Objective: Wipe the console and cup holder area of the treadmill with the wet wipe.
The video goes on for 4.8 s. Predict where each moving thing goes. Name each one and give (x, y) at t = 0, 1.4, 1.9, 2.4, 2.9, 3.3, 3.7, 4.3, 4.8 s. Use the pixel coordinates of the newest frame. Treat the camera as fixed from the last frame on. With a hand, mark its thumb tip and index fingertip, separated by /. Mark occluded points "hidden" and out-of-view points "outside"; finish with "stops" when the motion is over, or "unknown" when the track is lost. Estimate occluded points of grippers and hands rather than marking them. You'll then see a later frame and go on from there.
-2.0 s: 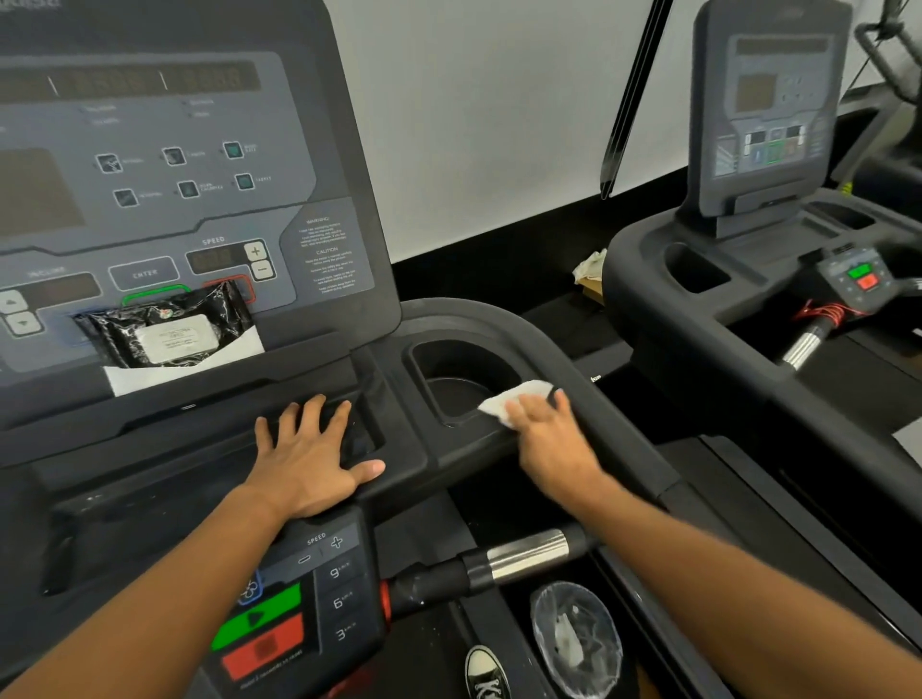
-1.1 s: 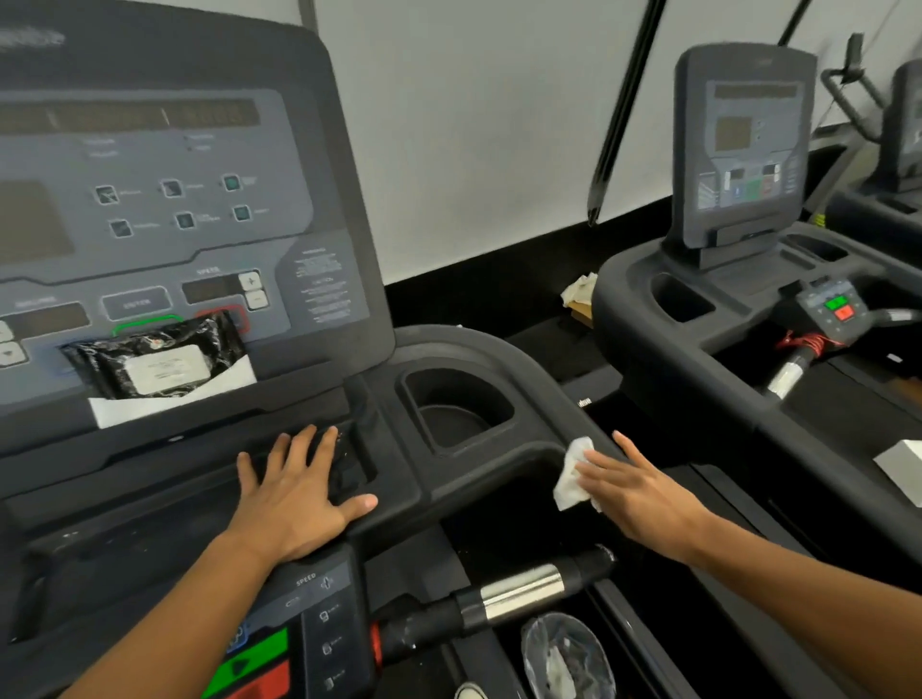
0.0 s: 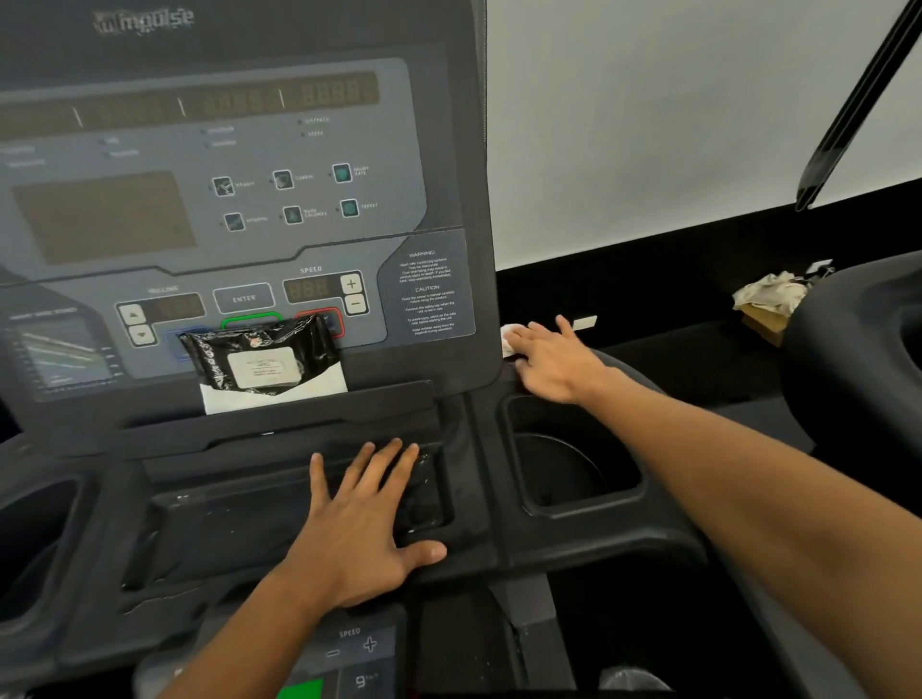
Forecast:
white wet wipe: (510, 340) (418, 492) (289, 507) (140, 544) (385, 512) (212, 550) (142, 521) (230, 568) (70, 568)
left hand: (442, 542)/(407, 435) (238, 572)/(219, 480) (159, 637)/(103, 518) (155, 646)/(92, 517) (164, 641)/(128, 498) (153, 651)/(101, 513) (137, 656)/(78, 523) (131, 657)/(116, 532) (56, 649)/(35, 528)
right hand: (519, 360)/(502, 338) (457, 505)/(419, 505) (308, 513)/(296, 511) (167, 551)/(158, 564) (397, 534)/(394, 538) (218, 572)/(207, 575) (155, 514)/(140, 523) (248, 573)/(234, 579) (83, 575)/(78, 576)

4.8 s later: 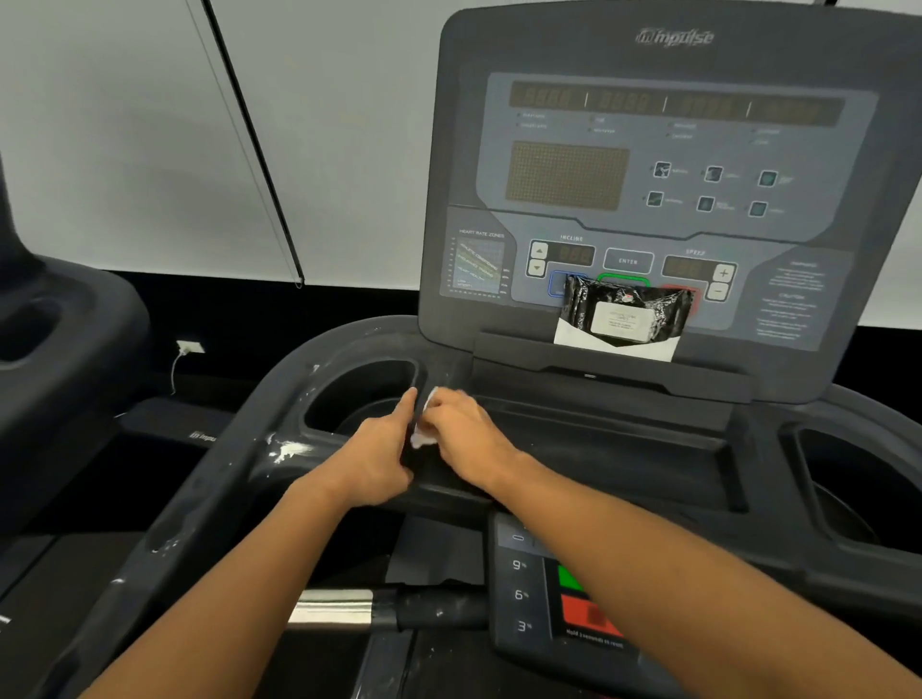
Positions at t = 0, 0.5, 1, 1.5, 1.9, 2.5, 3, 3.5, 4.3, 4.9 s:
white wet wipe: (425, 422) (460, 399) (701, 483) (678, 511) (649, 504) (781, 515) (750, 511) (679, 458) (737, 451) (743, 472)
left hand: (410, 474)/(411, 384) (449, 460)/(446, 405) (476, 470)/(470, 412) (475, 472)/(470, 409) (477, 471)/(473, 402) (476, 472)/(470, 401) (475, 472)/(469, 397) (476, 473)/(470, 390) (472, 472)/(463, 392) (476, 467)/(467, 407)
right hand: (435, 430)/(425, 430) (499, 437)/(479, 426) (741, 509)/(730, 518) (708, 540)/(688, 532) (675, 524)/(668, 522) (816, 554)/(801, 559) (785, 525)/(754, 522) (685, 451)/(687, 452) (748, 462)/(740, 459) (749, 503)/(731, 490)

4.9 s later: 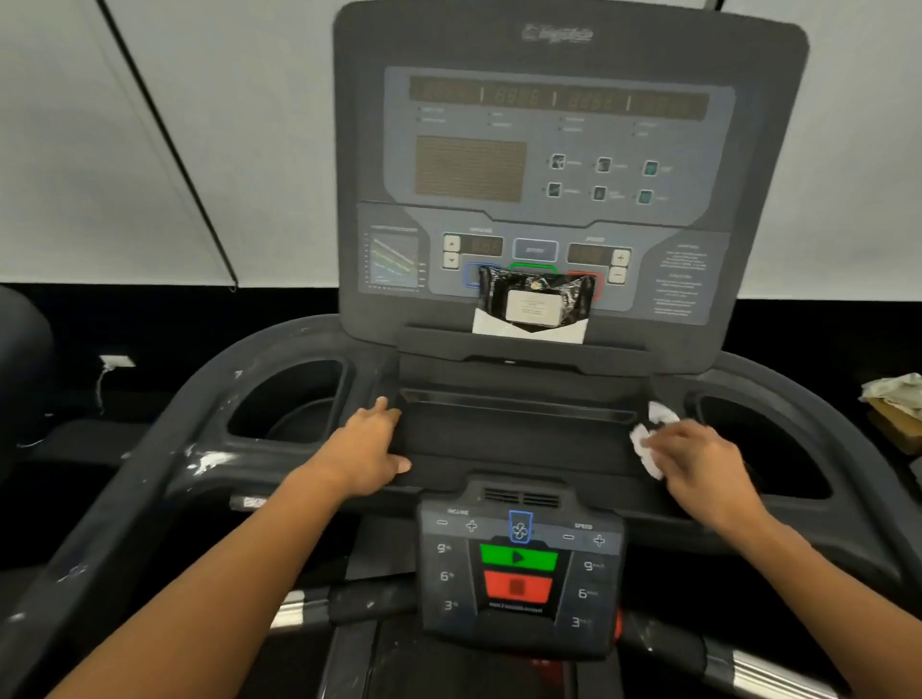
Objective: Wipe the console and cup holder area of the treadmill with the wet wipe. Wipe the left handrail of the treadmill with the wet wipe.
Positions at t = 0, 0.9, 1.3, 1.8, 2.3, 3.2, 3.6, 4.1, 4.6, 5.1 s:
white wet wipe: (650, 440) (362, 416) (336, 425) (339, 415) (347, 322) (275, 327) (185, 413) (178, 427) (211, 436) (156, 464)
left hand: (405, 460)/(395, 402) (309, 449)/(279, 403) (239, 474)/(183, 418) (178, 520)/(148, 429) (171, 528)/(140, 431) (154, 536)/(137, 429) (146, 542)/(137, 431) (145, 545)/(134, 431) (145, 545)/(137, 430) (105, 550)/(129, 438)
right hand: (656, 467)/(640, 457) (373, 425)/(361, 431) (335, 434)/(336, 436) (318, 459)/(341, 429) (290, 359)/(345, 331) (209, 387)/(274, 352) (114, 469)/(189, 413) (131, 523)/(177, 451) (160, 527)/(200, 447) (90, 563)/(131, 480)

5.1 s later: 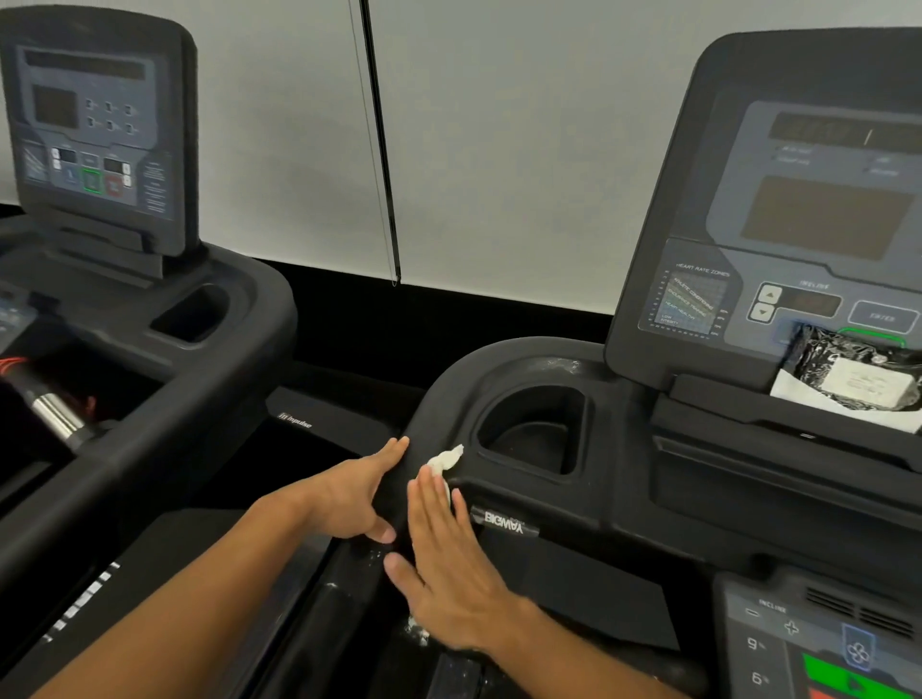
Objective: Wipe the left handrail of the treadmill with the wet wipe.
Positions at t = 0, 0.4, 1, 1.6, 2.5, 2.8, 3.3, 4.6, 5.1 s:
white wet wipe: (444, 466) (403, 475) (461, 433) (601, 415) (449, 491) (436, 512) (424, 504) (324, 639) (421, 451)
left hand: (392, 536)/(403, 430) (378, 544)/(403, 444) (369, 528)/(389, 451) (414, 516)/(413, 454) (361, 501)/(383, 465) (355, 505)/(382, 468) (355, 522)/(384, 483) outside/(311, 676) outside/(314, 640)
right hand: (395, 550)/(419, 476) (366, 585)/(376, 508) (456, 498)/(462, 445) (555, 456)/(593, 424) (410, 568)/(421, 498) (400, 515)/(445, 489) (376, 491)/(439, 465) (341, 623)/(314, 584) (444, 453)/(428, 431)

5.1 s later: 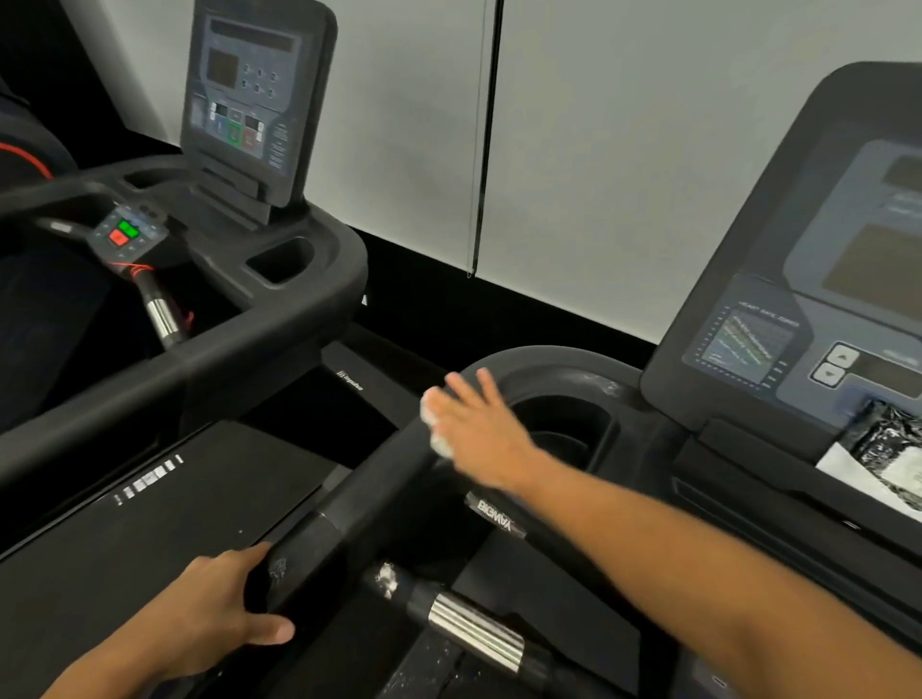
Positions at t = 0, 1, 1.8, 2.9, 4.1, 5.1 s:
white wet wipe: (435, 425) (301, 492) (375, 438) (129, 683) outside outside
left hand: (293, 635)/(296, 556) (280, 642)/(259, 591) outside/(188, 614) outside outside outside
right hand: (455, 433)/(447, 409) (329, 554)/(323, 506) (355, 509)/(360, 467) outside/(133, 689) outside outside

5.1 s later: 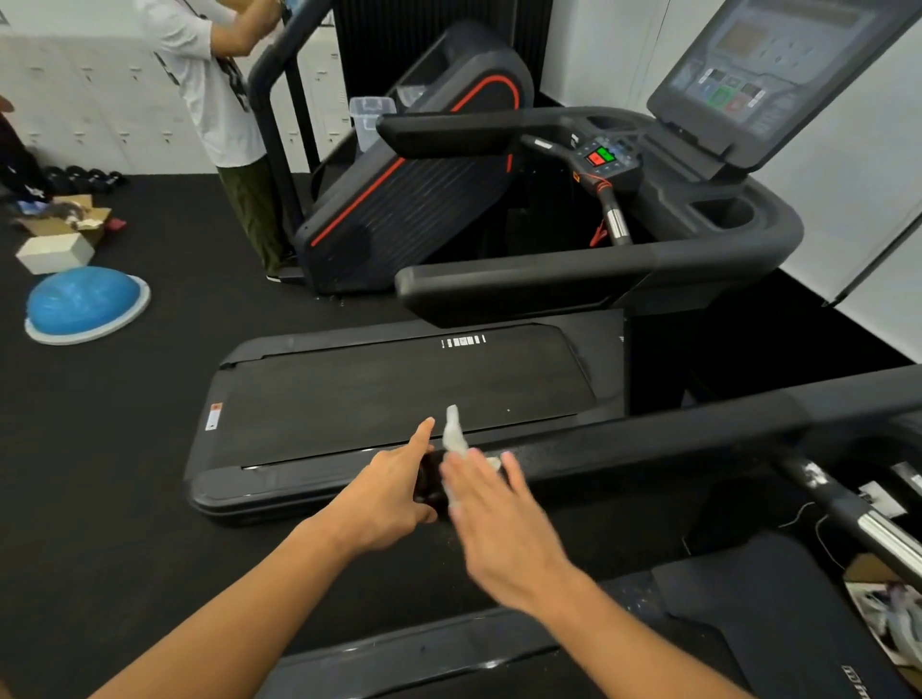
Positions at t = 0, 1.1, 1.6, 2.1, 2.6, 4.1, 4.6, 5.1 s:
white wet wipe: (455, 438) (462, 428) (680, 397) (486, 431) (749, 407) (742, 476) (747, 481) (760, 468)
left hand: (433, 513)/(439, 416) (433, 516)/(417, 413) (445, 512)/(422, 407) (438, 512)/(427, 418) (483, 480)/(490, 434) (477, 478)/(499, 437) (549, 472)/(607, 434) (549, 473)/(608, 436)
right hand: (464, 503)/(450, 465) (484, 486)/(467, 449) (664, 434)/(653, 438) (507, 482)/(490, 443) (706, 456)/(729, 425) (743, 420)/(759, 464) (690, 452)/(703, 464) (758, 466)/(768, 458)

